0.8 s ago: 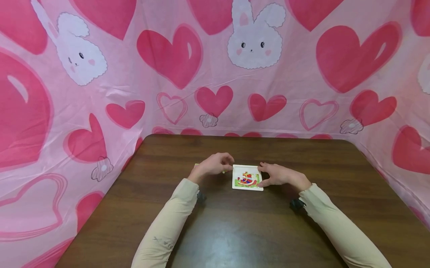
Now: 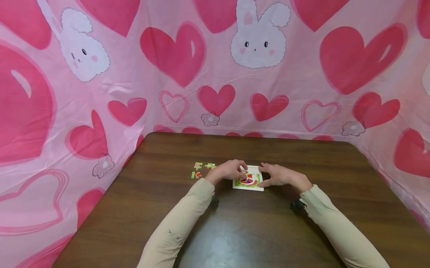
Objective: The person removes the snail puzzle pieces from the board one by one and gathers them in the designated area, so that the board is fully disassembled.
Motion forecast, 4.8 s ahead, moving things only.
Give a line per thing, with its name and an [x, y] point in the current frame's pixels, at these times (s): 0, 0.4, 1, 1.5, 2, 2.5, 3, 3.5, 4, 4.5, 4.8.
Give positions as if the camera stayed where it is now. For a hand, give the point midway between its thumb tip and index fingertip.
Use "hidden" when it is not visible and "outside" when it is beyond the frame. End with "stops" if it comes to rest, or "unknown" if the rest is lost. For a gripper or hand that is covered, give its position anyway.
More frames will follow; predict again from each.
multicolored center puzzle piece: [249, 177] [249, 177] [249, 177] [249, 177] [250, 176] [249, 174] [243, 171] [230, 173] [222, 173] [213, 173] [210, 174]
left hand: [247, 175] [248, 176] [249, 177] [250, 177] [251, 174] [251, 171] [245, 167] [231, 168] [222, 168] [213, 169] [210, 171]

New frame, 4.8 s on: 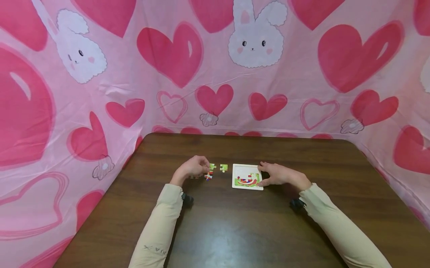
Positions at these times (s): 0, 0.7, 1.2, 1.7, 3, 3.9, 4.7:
left hand: [209, 171] [210, 168] [227, 166] [241, 169] [255, 178] [254, 176] [248, 172]

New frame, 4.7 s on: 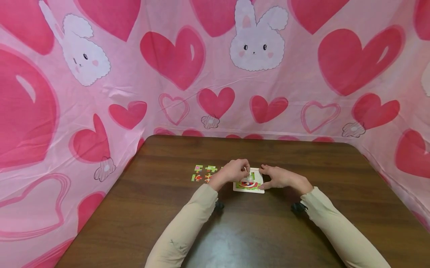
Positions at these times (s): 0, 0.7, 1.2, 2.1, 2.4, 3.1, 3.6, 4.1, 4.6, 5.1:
green and white edge puzzle piece: [251, 176] [233, 176] [226, 179] stops
left hand: [249, 174] [231, 174] [224, 176] [225, 173] [231, 174] [242, 179] [243, 185] [243, 186] [243, 186] [241, 180]

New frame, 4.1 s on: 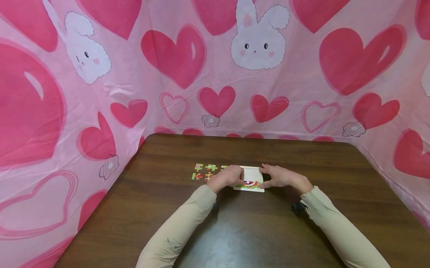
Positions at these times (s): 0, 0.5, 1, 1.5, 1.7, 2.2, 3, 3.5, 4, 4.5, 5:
green corner puzzle piece with red patch: [240, 185] [239, 185] [239, 183] [234, 181] [230, 181] [216, 182] [197, 187] stops
left hand: [243, 185] [243, 185] [242, 179] [236, 176] [231, 177] [218, 177] [198, 182] [195, 183] [205, 174] [222, 169] [236, 175]

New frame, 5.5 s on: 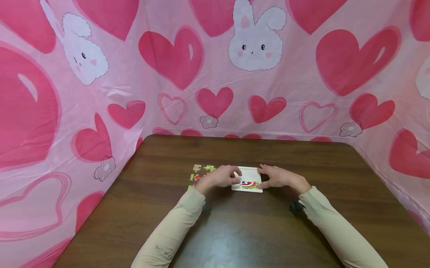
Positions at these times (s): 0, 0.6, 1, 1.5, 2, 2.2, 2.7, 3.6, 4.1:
red and purple striped puzzle piece: [247, 185] [247, 185] [247, 185] [248, 185] [247, 184] [247, 184] [241, 185] [220, 186] [211, 189]
left hand: [241, 181] [245, 186] [244, 186] [245, 186] [245, 183] [244, 183] [237, 182] [216, 184] [207, 187]

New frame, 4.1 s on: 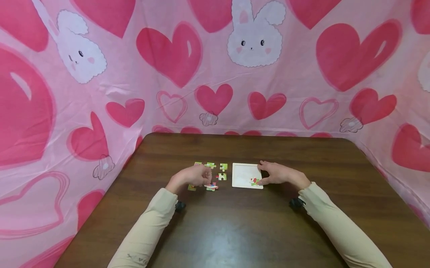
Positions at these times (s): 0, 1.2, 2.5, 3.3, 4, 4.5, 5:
green corner puzzle piece with red spot: [255, 182] [255, 182] [255, 182] [255, 182] [255, 180] [253, 180] [244, 178]
left hand: [208, 185] [213, 178] [250, 176] [255, 180] [254, 177] [253, 176] [245, 174]

